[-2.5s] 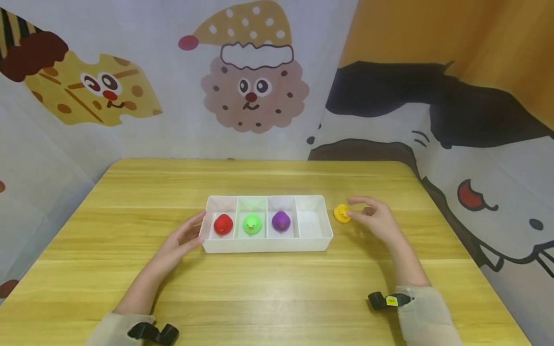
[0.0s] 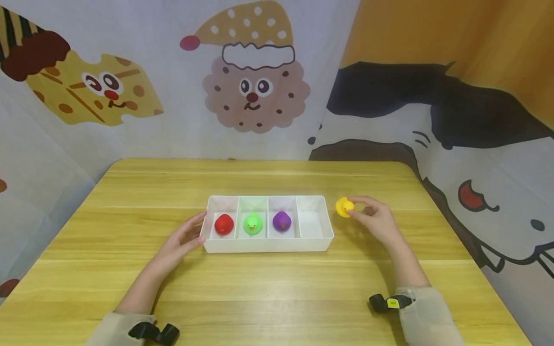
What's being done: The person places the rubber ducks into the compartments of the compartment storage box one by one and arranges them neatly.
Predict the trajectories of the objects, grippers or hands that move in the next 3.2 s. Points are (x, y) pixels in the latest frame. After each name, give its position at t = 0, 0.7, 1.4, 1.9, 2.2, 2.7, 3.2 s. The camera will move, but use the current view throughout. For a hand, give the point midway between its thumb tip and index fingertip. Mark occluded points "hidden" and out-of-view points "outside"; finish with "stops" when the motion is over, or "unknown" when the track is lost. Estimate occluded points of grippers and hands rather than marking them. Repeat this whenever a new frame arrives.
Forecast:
yellow rubber duck: (345, 208) (335, 203) (320, 210) (315, 214) (313, 218) (310, 220) (310, 222)
right hand: (351, 206) (342, 205) (325, 210) (319, 216) (316, 219) (312, 220) (312, 222)

